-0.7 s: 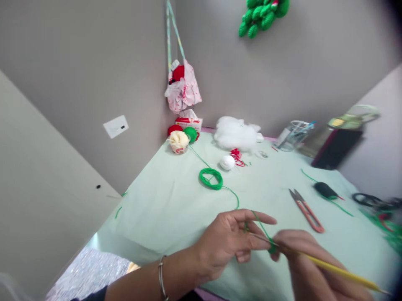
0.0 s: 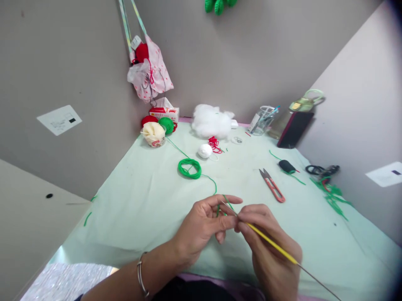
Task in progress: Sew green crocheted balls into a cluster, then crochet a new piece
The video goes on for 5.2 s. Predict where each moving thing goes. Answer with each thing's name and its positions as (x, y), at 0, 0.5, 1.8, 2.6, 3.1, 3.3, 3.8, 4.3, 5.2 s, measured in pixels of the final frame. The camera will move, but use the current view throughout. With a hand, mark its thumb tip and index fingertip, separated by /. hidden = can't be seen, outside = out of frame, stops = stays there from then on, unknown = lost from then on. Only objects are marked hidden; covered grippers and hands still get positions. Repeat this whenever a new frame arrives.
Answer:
yellow-handled crochet hook: (273, 243) (250, 217) (268, 232) (264, 231) (264, 228) (262, 230) (259, 221) (260, 223) (259, 230)
green crochet piece with working yarn: (237, 220) (223, 215) (231, 220) (228, 218) (228, 218) (228, 220) (233, 223) (233, 223) (229, 226)
left hand: (246, 218)/(243, 202) (226, 208)/(226, 195) (232, 215)/(227, 192) (228, 214)/(227, 195) (227, 213)/(226, 195) (228, 215)/(227, 195) (231, 219)/(234, 200) (232, 216)/(231, 198) (231, 223)/(234, 199)
right hand: (238, 222)/(236, 219) (227, 211)/(229, 210) (235, 213)/(238, 213) (232, 216)/(236, 215) (232, 216)/(237, 215) (231, 218)/(234, 217) (237, 221)/(240, 218) (234, 219)/(238, 217) (231, 227)/(235, 224)

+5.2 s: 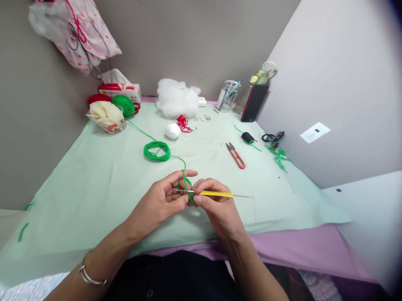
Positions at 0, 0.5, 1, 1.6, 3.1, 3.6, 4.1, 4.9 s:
yellow-handled crochet hook: (216, 194) (215, 192) (215, 192) (216, 192) (202, 229) (232, 189) (228, 191) (228, 188)
green crochet piece with working yarn: (192, 197) (193, 196) (193, 196) (191, 190) (188, 184) (191, 193) stops
left hand: (193, 194)/(197, 172) (192, 193)/(199, 174) (193, 193)/(198, 174) (193, 186)/(189, 167) (194, 186)/(188, 165) (195, 186)/(192, 169) (195, 188)/(194, 172) (195, 186)/(197, 172)
right hand: (192, 197)/(196, 194) (193, 198)/(198, 196) (193, 195)/(198, 193) (193, 190)/(199, 188) (197, 203)/(186, 194) (210, 187)/(200, 186) stops

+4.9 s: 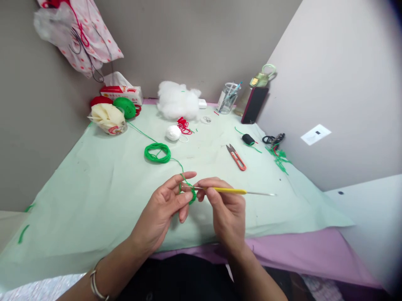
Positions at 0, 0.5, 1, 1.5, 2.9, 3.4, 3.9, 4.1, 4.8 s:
yellow-handled crochet hook: (229, 191) (202, 231) (225, 202) (227, 192) (226, 192) (214, 227) (230, 191) (231, 182) (228, 196)
right hand: (208, 187)/(200, 185) (197, 204)/(185, 197) (199, 197)/(191, 191) (206, 186)/(199, 186) (207, 187)/(199, 187) (199, 203)/(187, 196) (208, 189)/(198, 187) (217, 184)/(205, 186) (205, 190)/(196, 187)

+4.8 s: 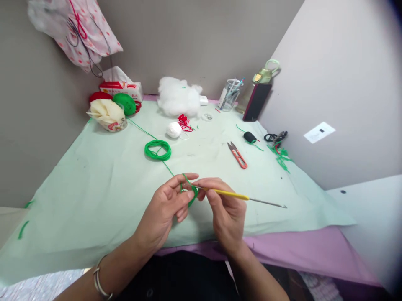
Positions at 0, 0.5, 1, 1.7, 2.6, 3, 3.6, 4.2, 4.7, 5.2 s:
yellow-handled crochet hook: (230, 194) (231, 191) (232, 184) (240, 200) (219, 229) (223, 223) (237, 193) (230, 200) (214, 215) (233, 185)
green crochet piece with working yarn: (194, 194) (191, 193) (195, 191) (192, 191) (187, 189) (191, 191) (195, 194) (195, 195) (193, 200) (196, 191)
left hand: (199, 190)/(199, 177) (195, 185)/(196, 177) (196, 188)/(195, 175) (194, 187)/(191, 174) (192, 191)/(191, 175) (194, 188)/(196, 172) stops
right hand: (206, 189)/(196, 185) (211, 186)/(202, 185) (216, 181)/(206, 181) (214, 194)/(202, 191) (198, 205)/(188, 198) (203, 201)/(193, 194) (215, 189)/(205, 188) (204, 194)/(195, 187) (203, 192)/(195, 185) (212, 184)/(204, 182)

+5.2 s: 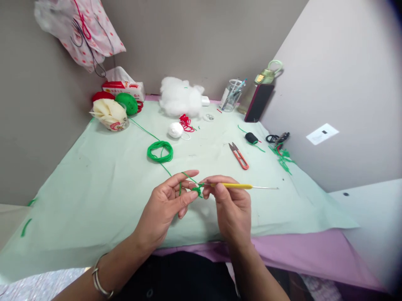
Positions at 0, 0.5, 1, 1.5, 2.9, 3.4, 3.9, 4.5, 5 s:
yellow-handled crochet hook: (236, 186) (239, 183) (231, 222) (241, 186) (233, 182) (231, 180) (227, 180) (227, 179) (229, 177)
green crochet piece with working yarn: (198, 191) (197, 191) (192, 191) (193, 189) (203, 193) (204, 192) (201, 193) (203, 191) (206, 189)
left hand: (202, 189)/(200, 172) (200, 190)/(197, 170) (198, 191)/(194, 170) (197, 186)/(194, 168) (114, 118)/(111, 112) (107, 105)/(105, 104) (103, 102)/(95, 94) unknown
right hand: (214, 184)/(206, 182) (221, 183)/(211, 183) (206, 204)/(196, 195) (225, 185)/(214, 184) (215, 182)/(206, 182) (215, 180)/(206, 181) (212, 180)/(202, 181) (213, 178)/(205, 182) (215, 176)/(207, 179)

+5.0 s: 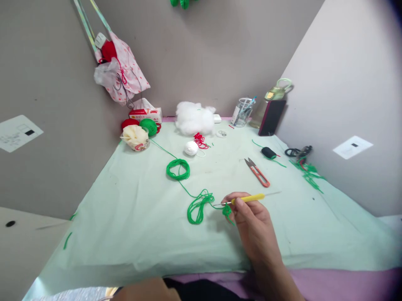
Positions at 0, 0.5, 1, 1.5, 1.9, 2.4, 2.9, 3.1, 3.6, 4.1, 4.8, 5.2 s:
yellow-handled crochet hook: (249, 198) (251, 197) (256, 209) (260, 212) (256, 214) (264, 204) (235, 265) (269, 214) (274, 221) (260, 204) (267, 212) (264, 229)
green crochet piece with working yarn: (227, 211) (233, 208) (228, 226) (224, 217) (222, 216) (217, 214) (218, 216) (215, 211) (211, 207) (216, 213) stops
right hand: (235, 197)/(227, 200) (239, 195)/(233, 197) (241, 208)/(231, 211) (240, 208)/(231, 205) (229, 212)/(226, 210) (245, 204)/(235, 208) (222, 225)/(209, 219) (241, 210)/(232, 208) (240, 211)/(231, 208) (242, 204)/(231, 206) (242, 210)/(232, 210) (234, 217)/(226, 209)

